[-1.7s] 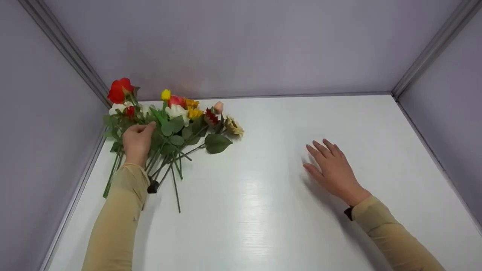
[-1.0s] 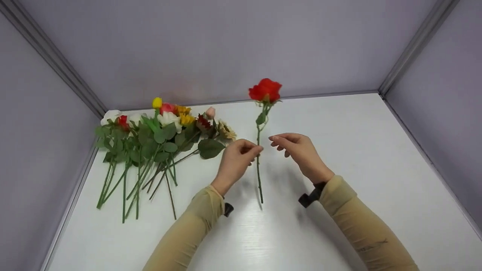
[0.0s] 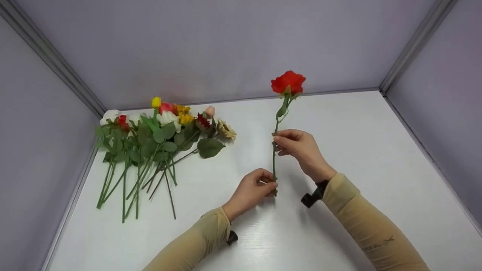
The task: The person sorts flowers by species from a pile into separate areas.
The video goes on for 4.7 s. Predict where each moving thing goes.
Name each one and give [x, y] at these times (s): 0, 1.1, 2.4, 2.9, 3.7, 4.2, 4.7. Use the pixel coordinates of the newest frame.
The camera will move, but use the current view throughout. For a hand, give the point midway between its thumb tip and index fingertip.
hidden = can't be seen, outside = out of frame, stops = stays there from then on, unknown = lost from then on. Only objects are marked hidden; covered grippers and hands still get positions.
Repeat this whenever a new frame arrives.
red rose: [277, 126] [361, 122] [360, 128] [359, 122] stops
left hand: [276, 181] [316, 190] [312, 195] [267, 170] [150, 164] [149, 174] [162, 166]
right hand: [275, 136] [363, 129] [369, 137] [345, 127] [235, 175] [218, 187] [230, 174]

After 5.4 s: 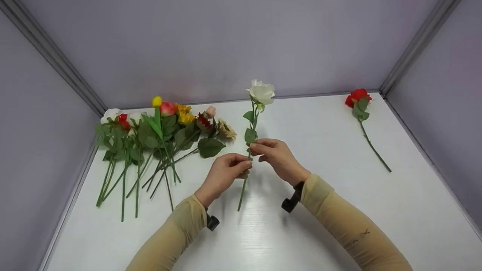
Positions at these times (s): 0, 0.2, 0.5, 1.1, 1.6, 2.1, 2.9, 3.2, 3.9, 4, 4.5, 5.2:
white rose: [252, 138] [257, 137] [263, 136] [270, 133] [347, 122] [355, 129] stops
left hand: [251, 160] [257, 167] [261, 187] [273, 182] [296, 197] [319, 196] [318, 200] [315, 199] [231, 152] [209, 147] [164, 146] [174, 160]
right hand: [251, 145] [256, 143] [262, 141] [270, 143] [344, 127] [360, 134] [365, 140] [364, 139] [338, 126] [321, 130] [229, 186] [225, 194]

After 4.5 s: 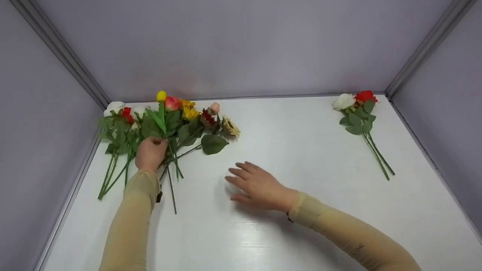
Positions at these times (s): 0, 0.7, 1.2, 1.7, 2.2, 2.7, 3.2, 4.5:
yellow tulip: [165, 133] [166, 134] [158, 134] [193, 122] [265, 136] [271, 135] [279, 130] [294, 133]
left hand: [167, 141] [177, 155] [165, 156] [196, 152] [261, 163] [269, 175] [273, 181] [277, 179]
right hand: [232, 184] [228, 192] [235, 187] [251, 155] [261, 140] [268, 138] [278, 136] [297, 136]

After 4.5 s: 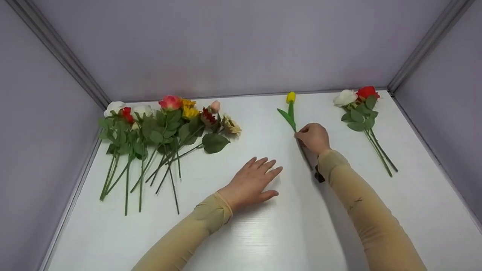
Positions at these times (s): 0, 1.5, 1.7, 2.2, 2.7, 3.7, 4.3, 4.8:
pink rose: [161, 136] [161, 136] [163, 137] [165, 138] [173, 138] [266, 129] [273, 130] [273, 130]
left hand: [279, 178] [150, 163] [149, 167] [159, 165] [174, 154] [266, 158] [272, 176] [273, 178]
right hand: [298, 134] [196, 191] [200, 190] [205, 190] [226, 172] [265, 134] [271, 136] [271, 138]

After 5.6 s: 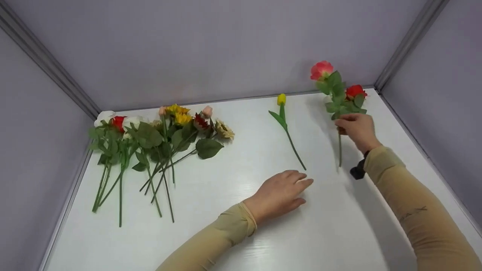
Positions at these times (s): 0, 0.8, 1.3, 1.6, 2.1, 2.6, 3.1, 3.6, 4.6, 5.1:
pink rose: [337, 113] [359, 129] stops
white tulip: [121, 177] [121, 177] [121, 177] [121, 177] [121, 177] [121, 177] [121, 177] [111, 180] [237, 143] [268, 135]
right hand: [334, 119] [363, 132] [362, 133] [365, 128] [329, 117] [247, 159] [209, 192] [218, 187] [259, 136] [267, 131]

